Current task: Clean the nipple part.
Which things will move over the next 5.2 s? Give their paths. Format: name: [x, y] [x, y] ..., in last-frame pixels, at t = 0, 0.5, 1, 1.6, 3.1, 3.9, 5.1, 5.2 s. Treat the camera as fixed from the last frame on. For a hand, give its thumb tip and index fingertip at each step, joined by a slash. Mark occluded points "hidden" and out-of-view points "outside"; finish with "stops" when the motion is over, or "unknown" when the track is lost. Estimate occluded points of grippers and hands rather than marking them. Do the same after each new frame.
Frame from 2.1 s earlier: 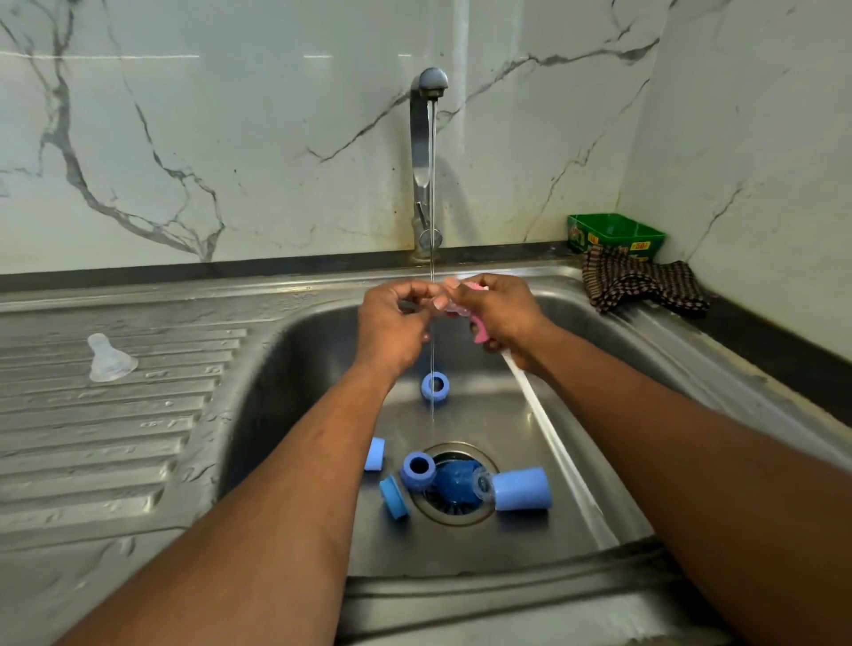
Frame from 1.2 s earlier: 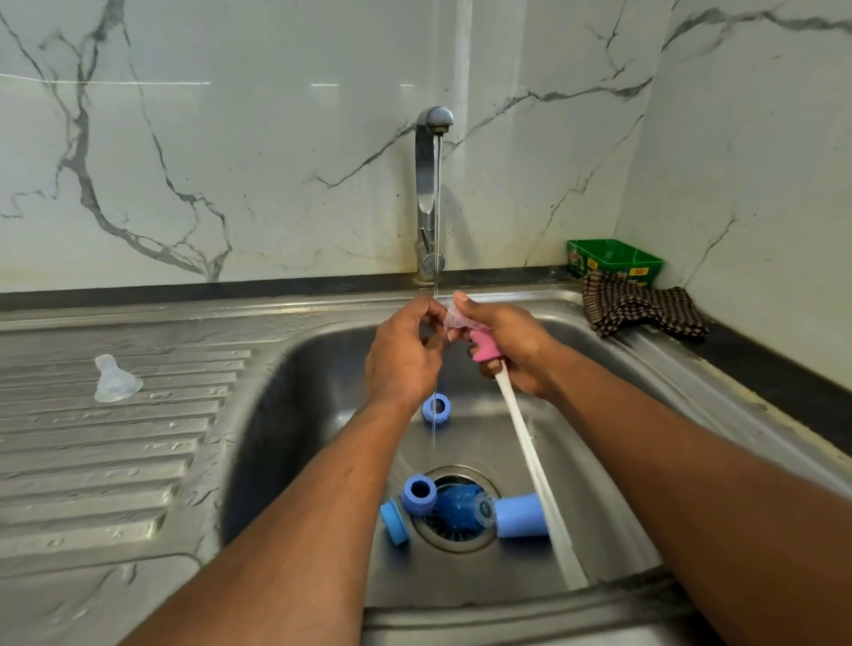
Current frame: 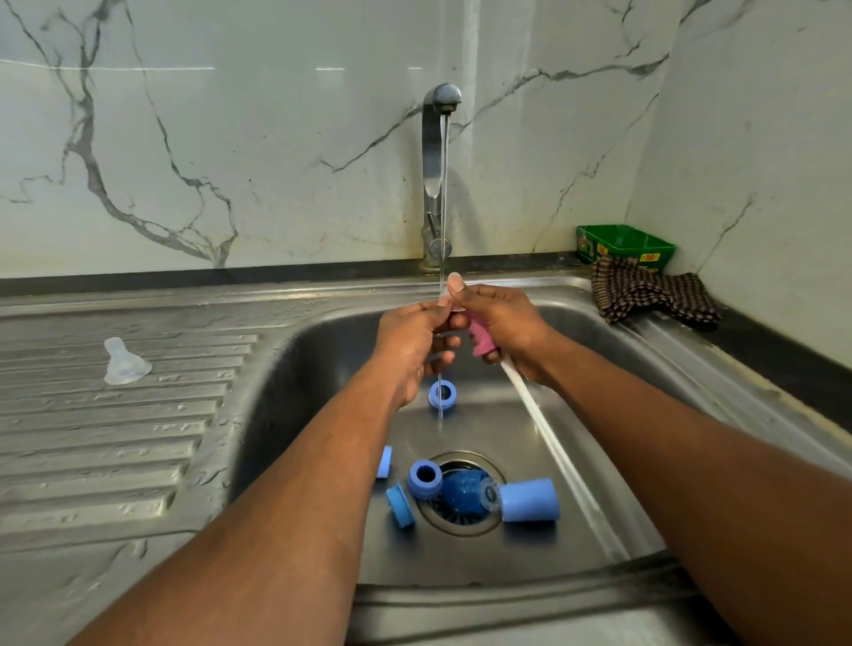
pink sponge bottle brush with white handle: [485, 341] [473, 318] [466, 302] [478, 299] [489, 290] [492, 286] [475, 298] [473, 298]
clear silicone bottle nipple: [447, 306] [449, 313] [440, 304] [450, 298] [453, 284] [468, 276] [450, 310] [447, 318]
left hand: [449, 299]/[459, 310] [453, 303]/[447, 312] [436, 309]/[443, 318] [441, 317]/[456, 313] [443, 290]/[460, 292] [461, 273]/[468, 286] [451, 305]/[453, 312] [446, 299]/[450, 309]
right hand: [447, 280]/[444, 311] [443, 322]/[443, 308] [437, 306]/[440, 296] [439, 306]/[457, 286] [460, 293]/[477, 279] [472, 277]/[474, 271] [447, 304]/[457, 287] [449, 298]/[454, 289]

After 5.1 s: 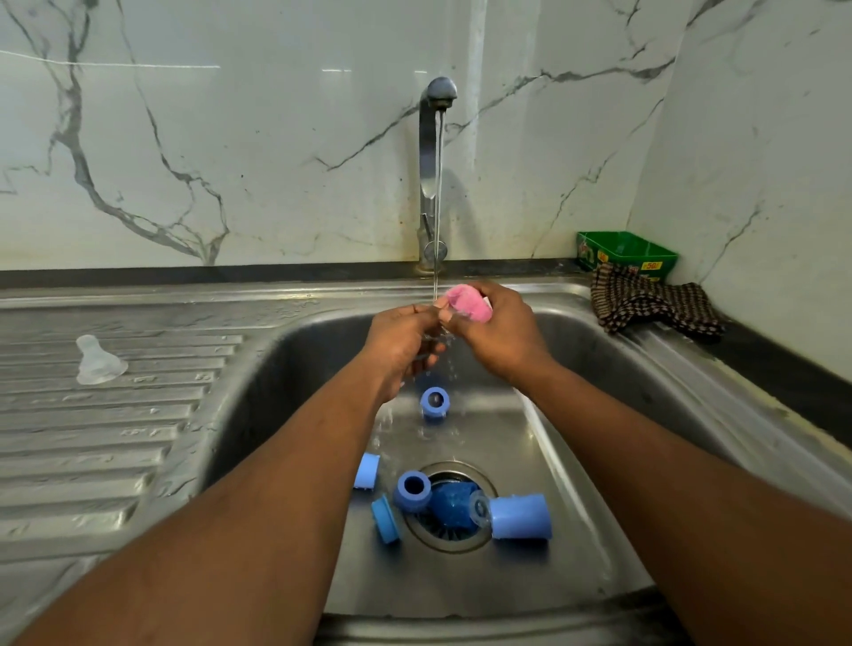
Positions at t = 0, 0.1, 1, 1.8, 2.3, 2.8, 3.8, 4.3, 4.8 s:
pink sponge bottle brush with white handle: [470, 304] [467, 304] [317, 292] [296, 379] [428, 352] [466, 350] [499, 296] [486, 316] [457, 328]
clear silicone bottle nipple: [443, 316] [440, 324] [243, 320] [146, 363] [90, 388] stops
clear silicone bottle nipple: [481, 507] [481, 507] [481, 507] [481, 507] [481, 507] [464, 446] [431, 323] [454, 334] [419, 331]
left hand: [444, 311]/[446, 318] [439, 304]/[444, 315] [263, 326]/[254, 315] [128, 367]/[92, 307] [434, 456]/[426, 423] [477, 535]/[497, 484] [420, 315]/[444, 328] [445, 338]/[462, 349] [418, 337]/[425, 338]
right hand: [440, 309]/[452, 292] [443, 304]/[449, 294] [272, 319]/[276, 295] [275, 415]/[257, 369] [413, 365]/[434, 346] [450, 347]/[473, 348] [478, 294]/[492, 281] [476, 321]/[464, 293] [416, 342]/[429, 323]

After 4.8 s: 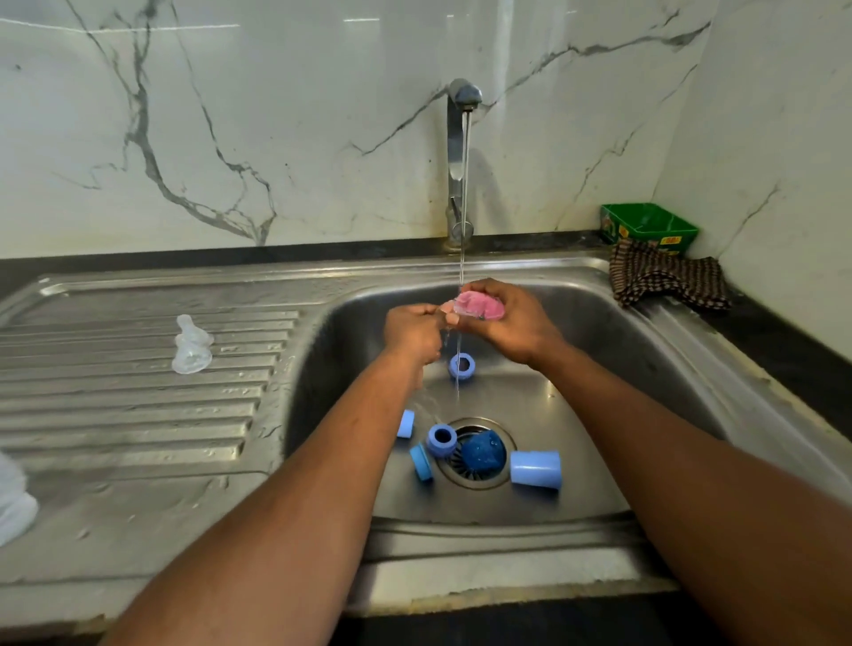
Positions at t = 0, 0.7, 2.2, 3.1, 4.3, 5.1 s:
pink sponge bottle brush with white handle: [482, 306] [490, 298] [521, 300] [500, 312] [493, 299] [492, 297]
clear silicone bottle nipple: [449, 309] [453, 302] [470, 295] [482, 296] [462, 306] [469, 309]
left hand: [447, 314]/[454, 315] [448, 294]/[455, 301] [472, 301]/[474, 300] [468, 286]/[475, 297] [453, 275]/[465, 296] [484, 333]/[470, 307]
right hand: [446, 319]/[457, 302] [453, 296]/[472, 298] [484, 285]/[498, 295] [463, 300]/[470, 303] [469, 287]/[473, 300] [471, 304]/[477, 293]

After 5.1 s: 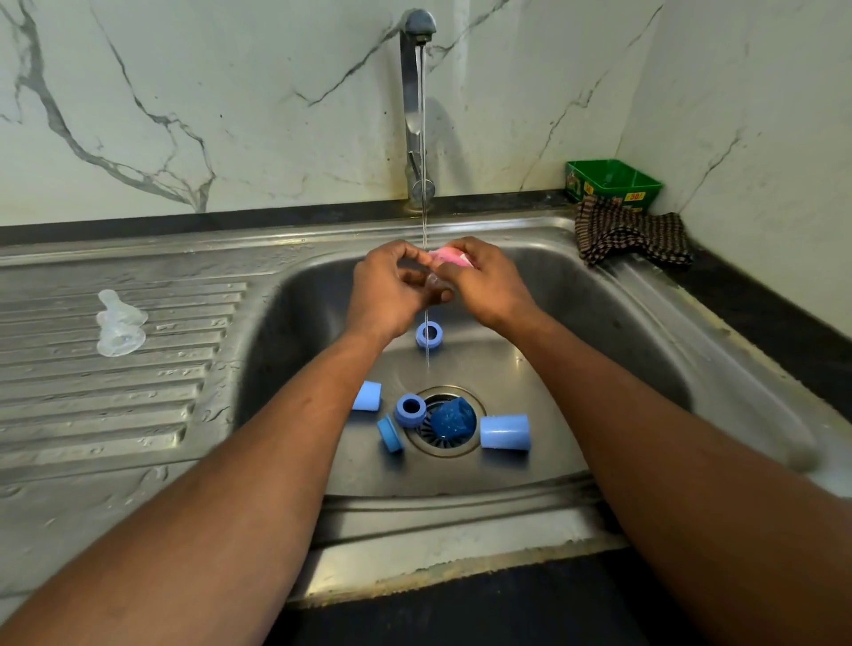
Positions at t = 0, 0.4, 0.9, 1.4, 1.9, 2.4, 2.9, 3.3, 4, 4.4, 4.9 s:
pink sponge bottle brush with white handle: [455, 258] [454, 261] [451, 265] [494, 249] [480, 239] [471, 251] [464, 248] [458, 261] [457, 254] [472, 246] [456, 254]
clear silicone bottle nipple: [430, 270] [431, 261] [426, 266] [432, 246] [421, 241] [429, 246] [432, 254] [431, 263] [437, 260] [426, 250] [432, 259]
left hand: [448, 297]/[432, 269] [435, 268]/[423, 254] [432, 273]/[418, 257] [449, 247]/[435, 230] [405, 224]/[433, 245] [426, 234]/[441, 245] [443, 272]/[435, 252] [436, 266]/[436, 259] [436, 266]/[441, 260] [439, 238]/[430, 252] [436, 231]/[445, 261]
right hand: [433, 266]/[439, 255] [429, 258]/[444, 259] [422, 264]/[430, 258] [463, 247]/[492, 243] [466, 244]/[474, 212] [455, 249]/[459, 235] [446, 250]/[451, 227] [431, 252]/[432, 246] [444, 251]/[442, 243] [448, 240]/[458, 237] [428, 256]/[441, 238]

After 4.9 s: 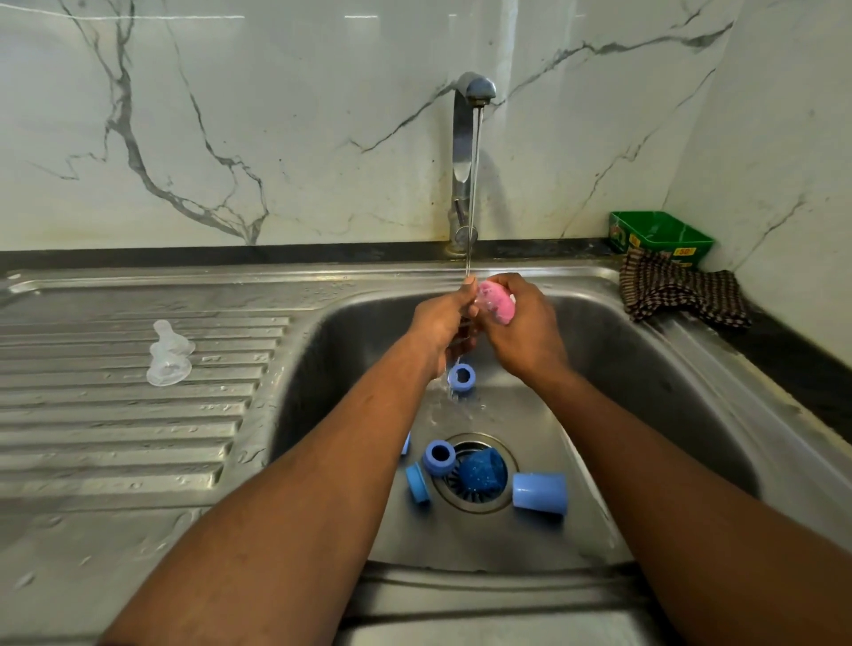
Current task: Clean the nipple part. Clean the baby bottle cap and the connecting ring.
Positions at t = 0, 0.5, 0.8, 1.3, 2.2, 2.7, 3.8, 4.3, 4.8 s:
pink sponge bottle brush with white handle: [498, 302] [517, 297] [511, 297] [523, 290] [295, 343] [327, 345] [496, 409] [499, 391] [506, 332]
clear silicone bottle nipple: [473, 304] [484, 300] [476, 306] [490, 308] [229, 318] hidden [213, 342] stops
light blue bottle connecting ring: [439, 457] [439, 457] [439, 457] [439, 457] [439, 457] [439, 457] hidden [441, 473] [465, 313]
left hand: [479, 278]/[486, 307] [480, 280]/[482, 301] [475, 286]/[479, 305] [487, 307]/[496, 299] [248, 316]/[231, 306] [231, 331]/[216, 289] [442, 468]/[448, 438] [443, 477]/[452, 452] [475, 311]/[479, 307]
right hand: [470, 302]/[484, 285] [486, 294]/[509, 290] [489, 294]/[496, 281] [490, 275]/[504, 286] [271, 373]/[272, 343] [309, 384]/[305, 346] [520, 429]/[506, 408] [518, 407]/[498, 378] [505, 343]/[516, 308]

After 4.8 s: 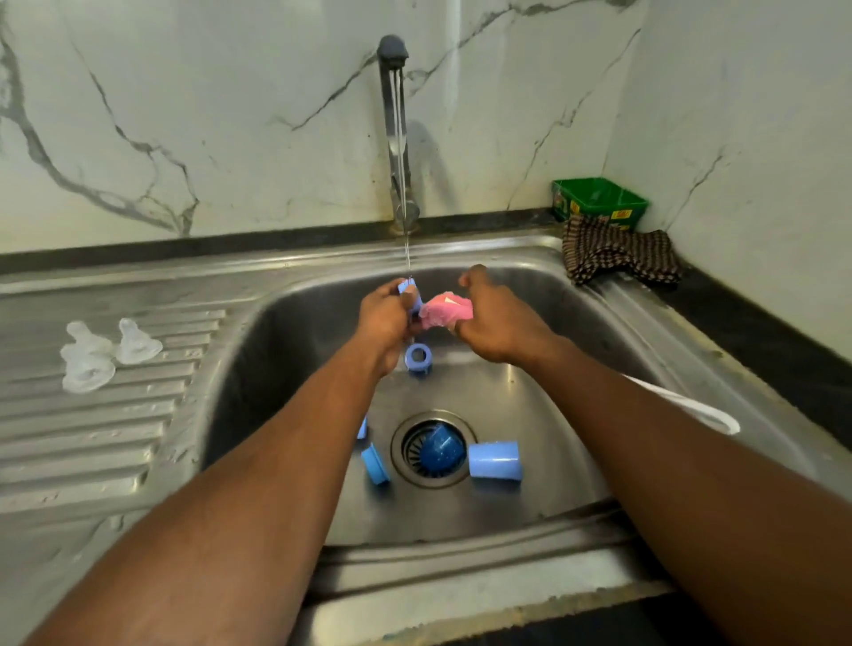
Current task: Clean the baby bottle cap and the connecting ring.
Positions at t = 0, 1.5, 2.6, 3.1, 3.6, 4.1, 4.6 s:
pink sponge bottle brush with white handle: [450, 310] [416, 266] [409, 268] [412, 270] [396, 278] [430, 274] [443, 272]
light blue bottle connecting ring: [409, 296] [391, 264] [390, 236] [350, 273] [365, 273] [406, 275] [409, 237]
left hand: [419, 293]/[423, 288] [395, 244]/[411, 249] [383, 232]/[409, 235] [340, 249]/[360, 273] [353, 244]/[386, 258] [402, 243]/[422, 258] [418, 229]/[426, 227]
right hand: [449, 321]/[459, 286] [441, 278]/[439, 259] [432, 280]/[425, 287] [439, 276]/[445, 275] [424, 291]/[403, 262] [424, 276]/[409, 238] [428, 243]/[416, 254]

